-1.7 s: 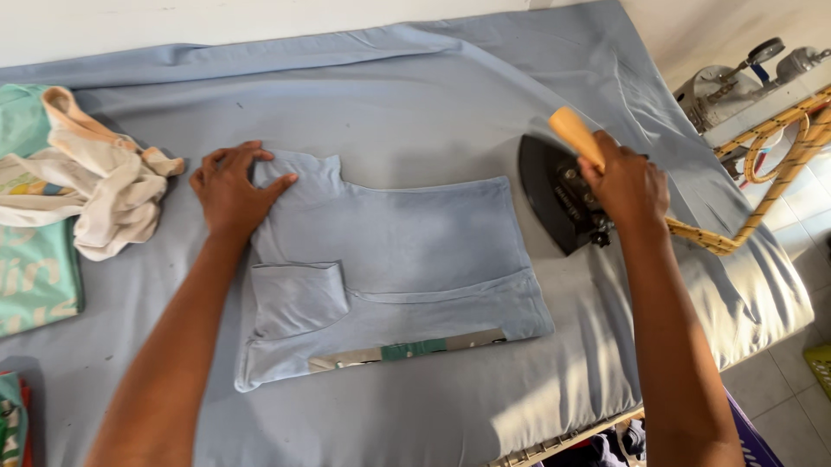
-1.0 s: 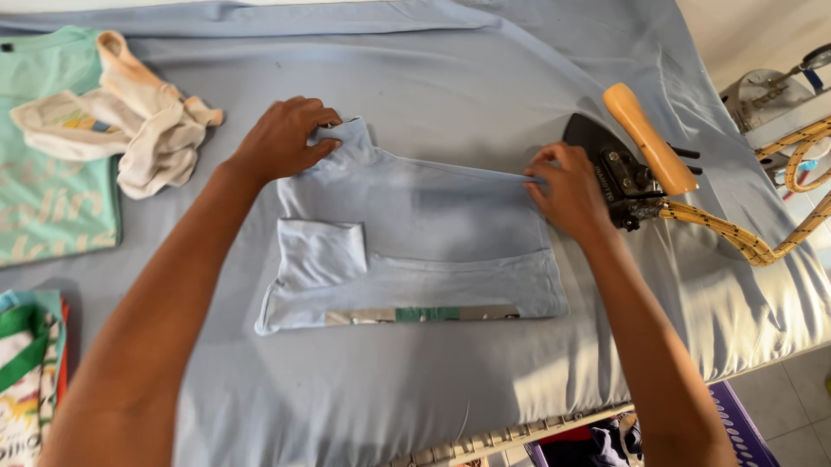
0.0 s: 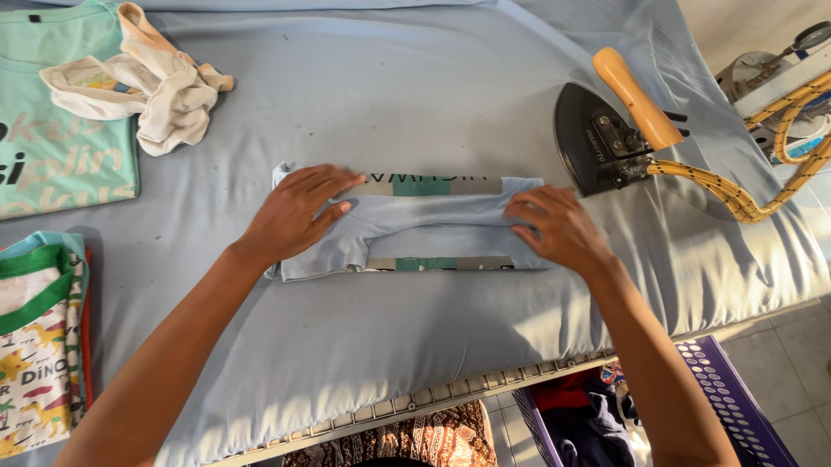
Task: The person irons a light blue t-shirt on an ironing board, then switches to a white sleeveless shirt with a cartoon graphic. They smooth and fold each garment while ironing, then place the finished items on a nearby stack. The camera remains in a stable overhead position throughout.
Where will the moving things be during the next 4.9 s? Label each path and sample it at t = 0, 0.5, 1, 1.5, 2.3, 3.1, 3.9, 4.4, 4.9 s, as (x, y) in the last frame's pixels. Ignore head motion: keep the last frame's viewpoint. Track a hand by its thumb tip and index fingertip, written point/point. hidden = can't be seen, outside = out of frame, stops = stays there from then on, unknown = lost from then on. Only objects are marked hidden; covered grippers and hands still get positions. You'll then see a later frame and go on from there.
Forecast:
black steam iron with wooden handle: (610, 134) (610, 134) (584, 159) (490, 208) (450, 200) (384, 197) (401, 205) (532, 226) (623, 200)
light blue t-shirt with car print: (413, 224) (415, 228) (400, 240) stops
left hand: (350, 209)/(360, 178) (449, 233)/(450, 184) (488, 250)/(497, 197) (328, 230)/(333, 187) (287, 192)/(287, 166) (278, 182)/(271, 180) (273, 178)/(267, 179) (306, 191)/(323, 150) (570, 280)/(528, 214)
right hand: (513, 229)/(511, 216) (583, 156)/(590, 156) (610, 141)/(621, 124) (527, 184)/(509, 155) (466, 187)/(466, 157) (396, 188)/(390, 152) (414, 191)/(407, 152) (548, 212)/(556, 179) (641, 187)/(676, 160)

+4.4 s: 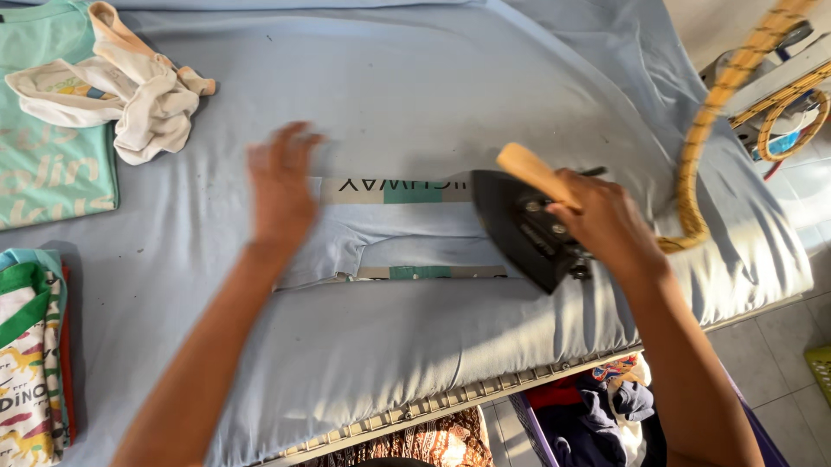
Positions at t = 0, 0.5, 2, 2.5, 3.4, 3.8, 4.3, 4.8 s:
black steam iron with wooden handle: (530, 223) (620, 197) (632, 196) (632, 196) (627, 196) (576, 215) (461, 197) (435, 201)
light blue t-shirt with car print: (409, 231) (409, 231) (343, 219) (357, 211) (408, 199) (398, 217) stops
left hand: (301, 184)/(319, 142) (565, 276)/(525, 210) (299, 182)/(247, 145) (320, 206)/(261, 145) (499, 222)/(478, 168) (371, 169)/(345, 139) (341, 196)/(321, 193) (329, 195)/(316, 203)
right hand: (547, 209)/(555, 176) (638, 185)/(673, 158) (394, 179)/(414, 154) (413, 180)/(432, 144) (621, 177)/(668, 148) (588, 205)/(609, 187) (483, 178)/(500, 165) (460, 180)/(466, 156)

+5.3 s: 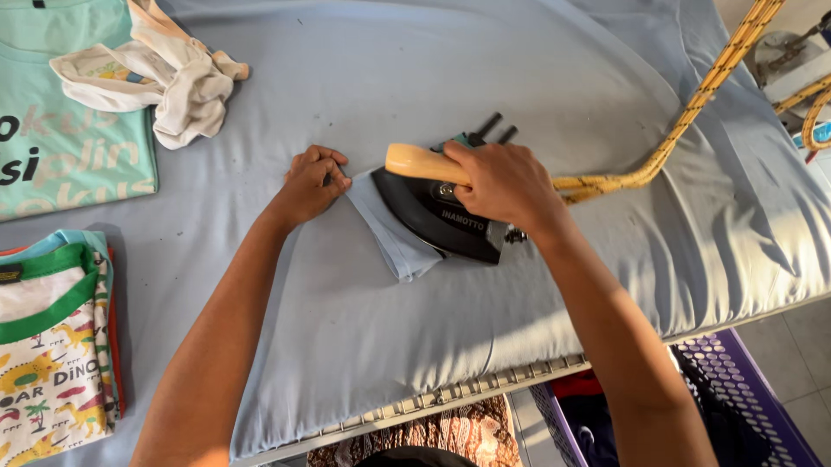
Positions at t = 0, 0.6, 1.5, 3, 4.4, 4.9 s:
black steam iron with wooden handle: (439, 205) (466, 255) (488, 209) (489, 246) (657, 190) (657, 190)
light blue t-shirt with car print: (403, 233) (403, 233) (403, 233) (403, 233) (455, 163) (495, 108)
left hand: (349, 185)/(341, 192) (364, 185)/(342, 148) (416, 267)/(373, 182) (389, 242)/(371, 186) (474, 107)/(481, 87) (439, 151)/(448, 144)
right hand: (467, 183)/(454, 158) (490, 240)/(491, 214) (505, 189)/(494, 166) (504, 226)/(516, 209) (536, 140)/(545, 135) (518, 168)/(516, 161)

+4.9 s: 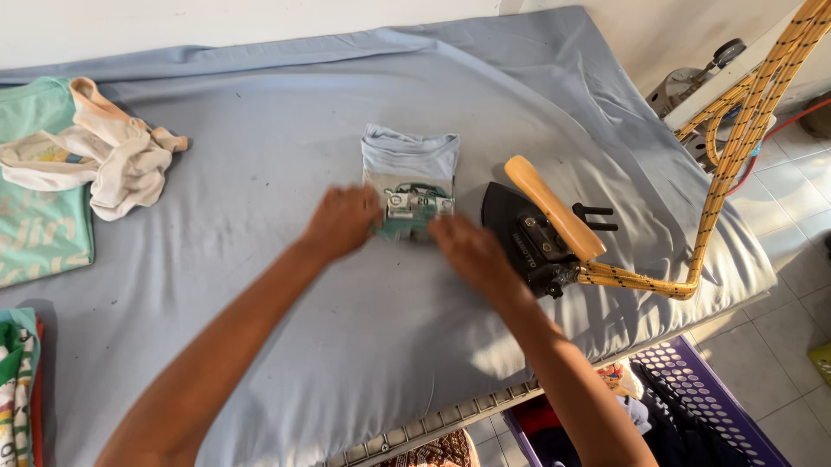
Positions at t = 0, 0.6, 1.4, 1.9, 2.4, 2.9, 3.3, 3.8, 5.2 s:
black steam iron with wooden handle: (535, 233) (535, 233) (535, 233) (535, 233) (529, 240) (516, 247) (466, 265) (445, 263) (404, 234)
light blue t-shirt with car print: (409, 184) (417, 227) (416, 225) (421, 232) (408, 223) stops
left hand: (371, 225)/(378, 218) (426, 194)/(427, 188) (468, 176)/(449, 163) (386, 181)/(370, 182) (422, 204)/(419, 173) (399, 232)/(401, 206) (389, 261)/(384, 216) (390, 259)/(380, 212) (374, 249)/(356, 252)
right hand: (441, 233)/(437, 227) (445, 266)/(463, 256) (450, 271)/(460, 266) (370, 312)/(368, 264) (510, 226)/(538, 191) (519, 236)/(538, 179) (475, 245)/(478, 196) (469, 251)/(469, 196) (432, 223)/(405, 181)

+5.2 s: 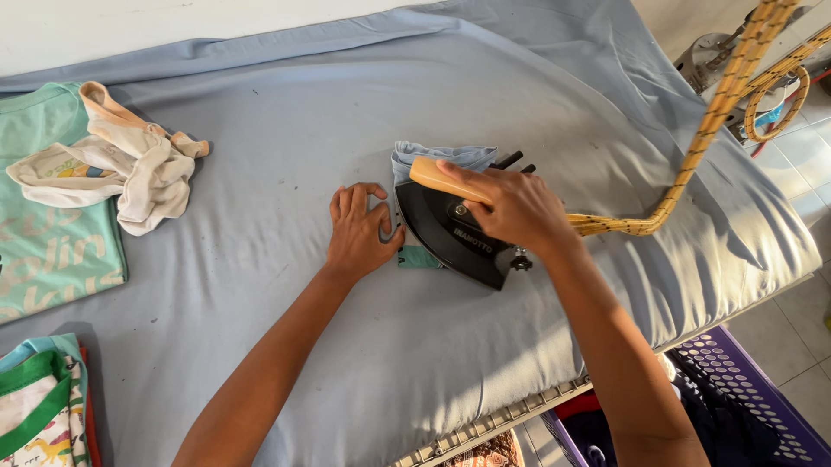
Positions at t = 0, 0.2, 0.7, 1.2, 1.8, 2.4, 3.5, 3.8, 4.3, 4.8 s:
black steam iron with wooden handle: (454, 223) (451, 216) (448, 236) (482, 269) (509, 254) (521, 223) (474, 244) (457, 228) (465, 259) (482, 258)
left hand: (401, 231)/(382, 236) (399, 234)/(380, 240) (363, 195)/(355, 184) (418, 245)/(396, 179) (429, 254)/(412, 192) (428, 253)/(411, 192) (399, 214)/(384, 185) (389, 209)/(380, 179) (372, 204)/(371, 170) (417, 229)/(399, 181)
right hand: (467, 203)/(439, 159) (455, 195)/(436, 145) (453, 221)/(407, 184) (493, 254)/(470, 205) (519, 240)/(521, 185) (528, 196)/(542, 144) (475, 221)/(463, 178) (455, 202)/(440, 161) (457, 251)/(432, 217) (481, 235)/(472, 192)

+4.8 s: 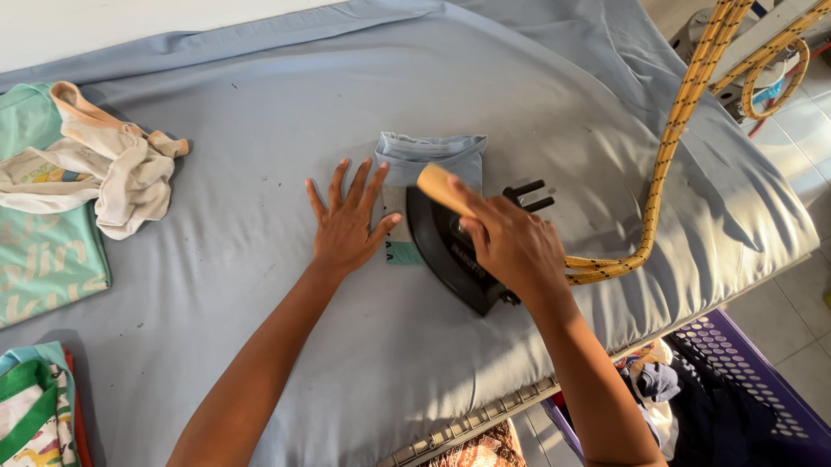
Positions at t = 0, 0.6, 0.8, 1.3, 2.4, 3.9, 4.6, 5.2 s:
black steam iron with wooden handle: (461, 243) (492, 228) (509, 220) (562, 239) hidden (533, 230) stops
light blue t-shirt with car print: (426, 195) (426, 195) (426, 195) (430, 220) outside outside stops
white sleeveless shirt with cartoon graphic: (96, 162) (96, 162) (96, 162) (96, 162) (96, 162) (291, 255) (338, 282) (302, 251)
left hand: (401, 216)/(382, 167) (401, 220)/(388, 177) (402, 222)/(390, 179) (396, 224)/(369, 187) (56, 410)/(42, 368) (206, 305)/(163, 268) (270, 278)/(234, 236) (256, 294)/(230, 192)
right hand: (464, 220)/(453, 175) (498, 203)/(507, 155) (515, 192)/(527, 150) (564, 212)/(583, 170) (144, 378)/(126, 331) (360, 282)/(364, 272) (328, 255)/(319, 246) (281, 285)/(293, 265)

